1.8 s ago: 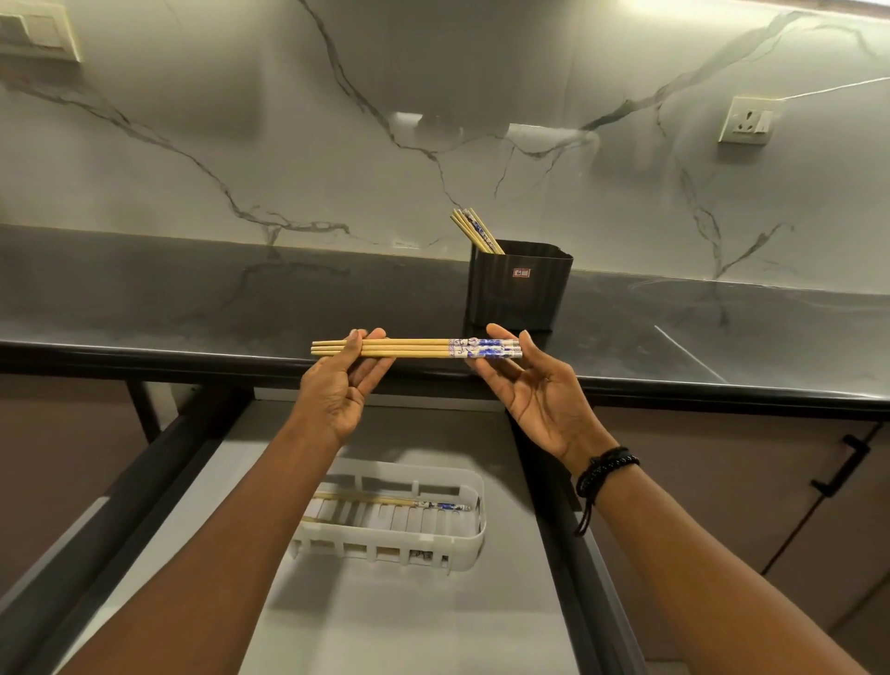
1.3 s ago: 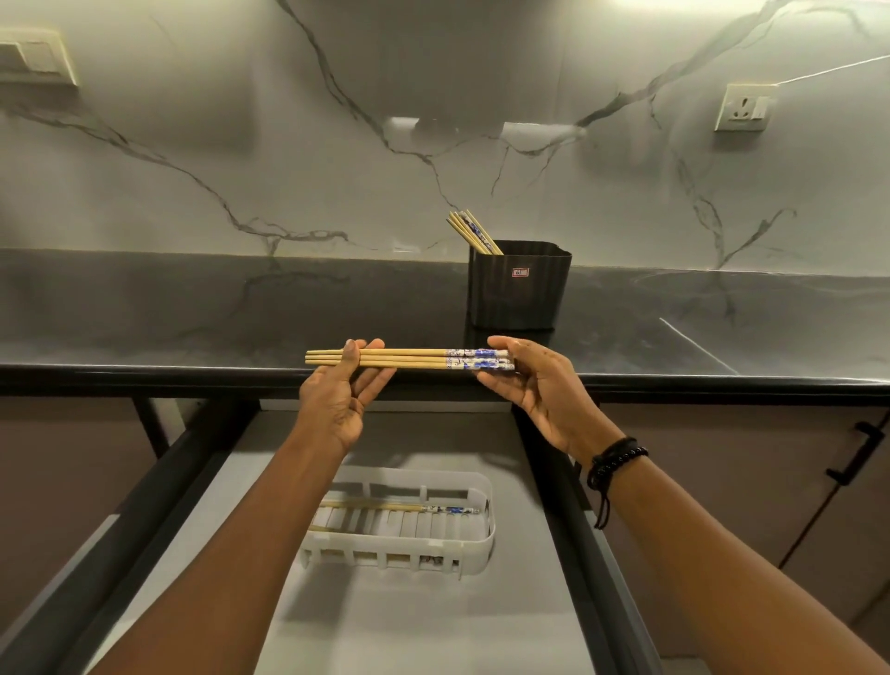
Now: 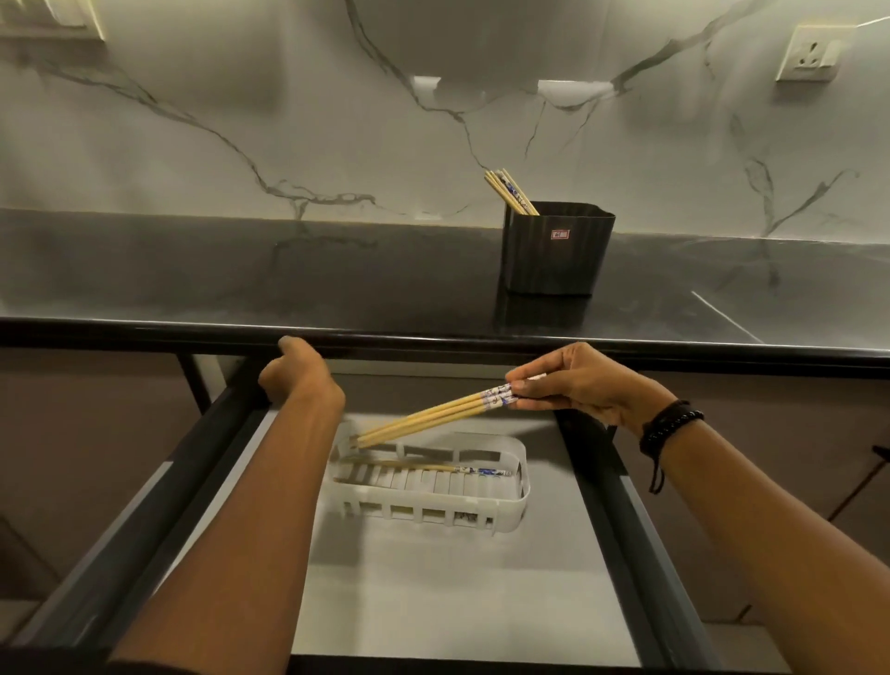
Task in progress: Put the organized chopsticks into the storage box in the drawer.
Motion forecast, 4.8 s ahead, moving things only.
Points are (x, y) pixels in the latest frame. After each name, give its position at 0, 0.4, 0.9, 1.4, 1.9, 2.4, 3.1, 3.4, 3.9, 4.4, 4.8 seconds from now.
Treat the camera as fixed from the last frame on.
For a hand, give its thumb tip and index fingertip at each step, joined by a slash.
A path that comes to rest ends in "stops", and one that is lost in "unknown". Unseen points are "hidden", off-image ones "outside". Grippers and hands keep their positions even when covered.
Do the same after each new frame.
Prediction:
bunch of wooden chopsticks with blue-white ends: (442, 413) (415, 457) (429, 495) stops
bunch of wooden chopsticks with blue-white ends: hidden hidden hidden hidden hidden (522, 195) (531, 182) (544, 159) (500, 177) (458, 306) (452, 315)
left hand: (293, 344)/(296, 347) (353, 414)/(342, 420) (368, 413)/(360, 408) (465, 319)/(448, 325) (466, 325)/(434, 314) (467, 328)/(438, 313) (467, 327)/(438, 314) (468, 328)/(437, 315) (465, 321)/(437, 333) (464, 328)/(466, 316) (458, 325)/(462, 313)
right hand: (523, 388)/(511, 385) (483, 443)/(476, 442) (491, 440)/(487, 440) (535, 279)/(535, 282) (523, 191)/(532, 176) (519, 203)/(523, 206) (516, 180)/(521, 176) (526, 145)/(528, 137) (498, 188)/(485, 172) (465, 307)/(443, 294) (464, 316)/(446, 292)

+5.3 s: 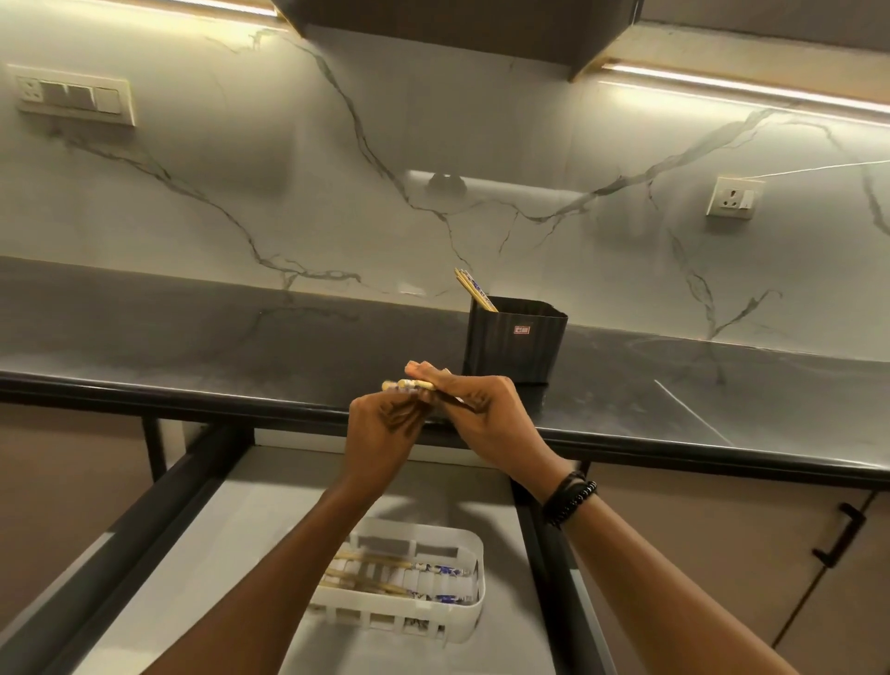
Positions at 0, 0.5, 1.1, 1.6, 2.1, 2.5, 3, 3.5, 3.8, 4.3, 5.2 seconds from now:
bunch of wooden chopsticks with blue-white ends: (424, 390) (406, 377) (407, 386) (406, 387) (408, 387) (389, 381) (402, 409) (446, 497) (465, 422) (424, 401) (396, 399)
left hand: (427, 404)/(428, 397) (414, 386)/(414, 373) (386, 382)/(388, 376) (393, 382)/(397, 376) (391, 384)/(396, 379) (373, 377)/(377, 374) (395, 389)/(403, 392) (456, 474)/(465, 485) (455, 404)/(450, 422) (418, 388)/(431, 386) (397, 385)/(408, 383)
right hand: (430, 396)/(418, 361) (478, 357)/(474, 332) (502, 387)/(501, 384) (479, 396)/(475, 391) (474, 395)/(474, 387) (485, 397)/(476, 389) (463, 433)/(454, 431) (462, 413)/(447, 404) (509, 379)/(506, 370) (495, 389)/(489, 377) (503, 379)/(473, 375)

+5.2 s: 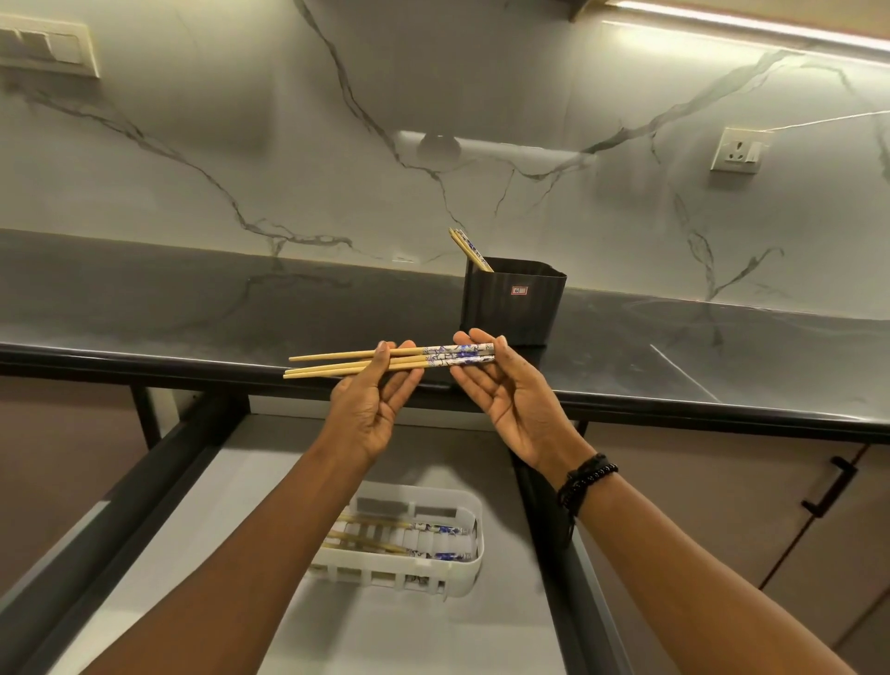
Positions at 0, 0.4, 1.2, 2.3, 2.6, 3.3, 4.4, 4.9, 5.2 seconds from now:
bunch of wooden chopsticks with blue-white ends: (391, 362) (389, 356) (394, 358) (398, 354) (397, 354) (405, 371) (386, 491) (384, 526) (384, 526)
left hand: (391, 347)/(403, 345) (392, 346)/(401, 343) (392, 346)/(401, 344) (377, 343)/(386, 335) (373, 343)/(381, 336) (385, 355)/(392, 352) (369, 454)/(367, 455) (372, 493)/(371, 476) (386, 467)/(384, 457)
right hand: (500, 339)/(469, 335) (494, 348)/(484, 343) (499, 339)/(472, 337) (486, 375)/(474, 362) (498, 361)/(477, 350) (472, 397)/(460, 377) (450, 480)/(443, 476) (436, 503)/(430, 502) (437, 493)/(430, 487)

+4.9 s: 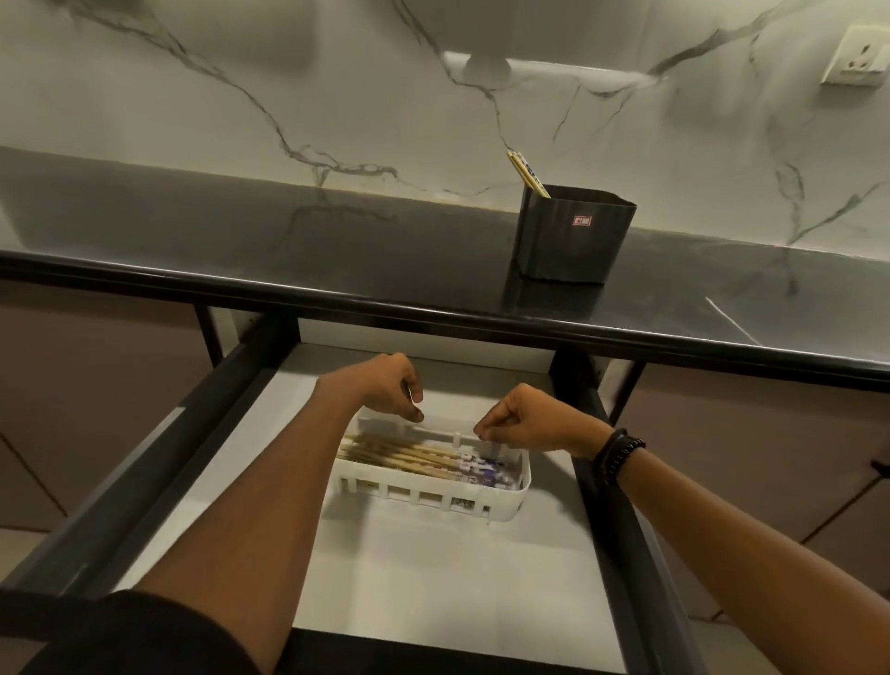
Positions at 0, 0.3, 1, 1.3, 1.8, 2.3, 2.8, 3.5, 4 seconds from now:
bunch of wooden chopsticks with blue-white ends: hidden hidden (534, 171) (527, 171) (523, 169) (522, 170) (525, 168) (507, 101) (444, 216)
left hand: (421, 418)/(420, 403) (436, 394)/(434, 385) (452, 301)/(451, 302) (449, 300)/(450, 294) (452, 300)/(451, 291) (451, 300)/(451, 290) (451, 298)/(451, 287) (453, 303)/(452, 293) (433, 234)/(405, 192)
right hand: (485, 430)/(478, 430) (487, 421)/(479, 416) (554, 175)/(565, 159) (523, 168)/(541, 191) (506, 189)/(524, 191) (533, 191)/(537, 198) (529, 191)/(534, 186) (510, 117)/(505, 117) (453, 212)/(438, 213)

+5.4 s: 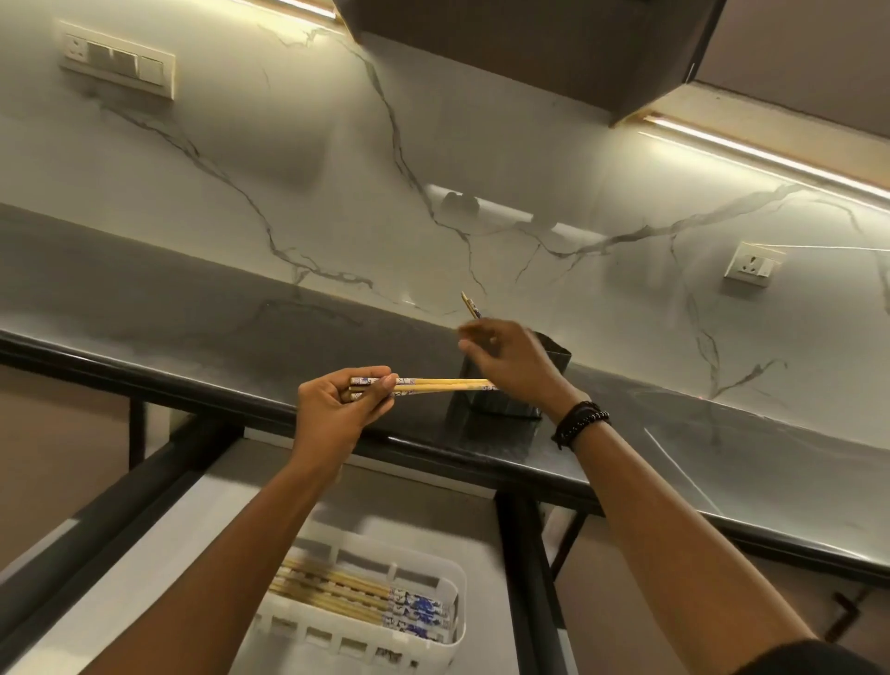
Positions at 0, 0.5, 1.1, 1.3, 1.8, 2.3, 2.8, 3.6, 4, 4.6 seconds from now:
bunch of wooden chopsticks with blue-white ends: (421, 384) (418, 412) (433, 397) (452, 405) (536, 454) (472, 492) (466, 491) (442, 512) (439, 546) (448, 552)
left hand: (391, 384)/(391, 371) (404, 404)/(403, 388) (373, 381)/(370, 375) (392, 394)/(391, 390) (397, 414)/(394, 397) (424, 436)/(408, 398) (423, 418)/(390, 371) (443, 434)/(452, 435) (458, 464)/(466, 471) (465, 487)/(472, 493)
right hand: (463, 343)/(460, 328) (446, 416)/(438, 410) (485, 413)/(491, 425) (493, 405)/(481, 429) (540, 413)/(525, 419) (426, 457)/(439, 486) (443, 458)/(432, 484) (428, 488)/(401, 520) (495, 428)/(465, 449) (468, 446)/(453, 454)

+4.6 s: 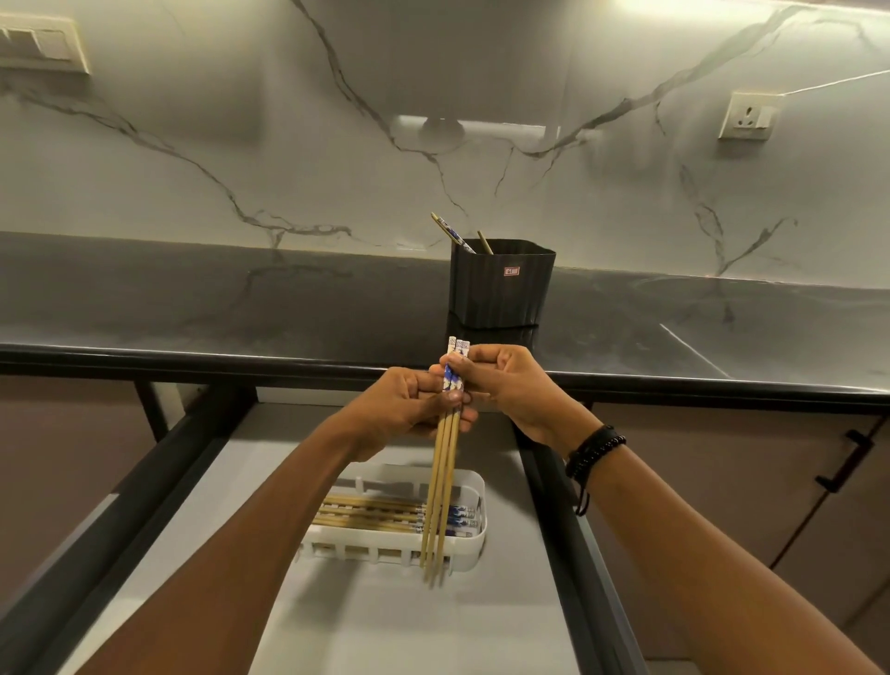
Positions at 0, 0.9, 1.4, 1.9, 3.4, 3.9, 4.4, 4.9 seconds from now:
bunch of wooden chopsticks with blue-white ends: (445, 452) (416, 453) (392, 457) (404, 463) (392, 516) stops
left hand: (457, 396)/(468, 401) (447, 404)/(453, 413) (437, 428)/(441, 431) (405, 466)/(408, 466) (392, 473)/(405, 469) (404, 341)/(396, 362) (374, 322)/(380, 320) (383, 327)/(388, 340)
right hand: (452, 356)/(440, 368) (468, 345)/(447, 357) (455, 399)/(447, 387) (467, 446)/(463, 439) (447, 483)/(441, 475) (461, 330)/(465, 320) (473, 236)/(475, 248) (452, 241)/(456, 240)

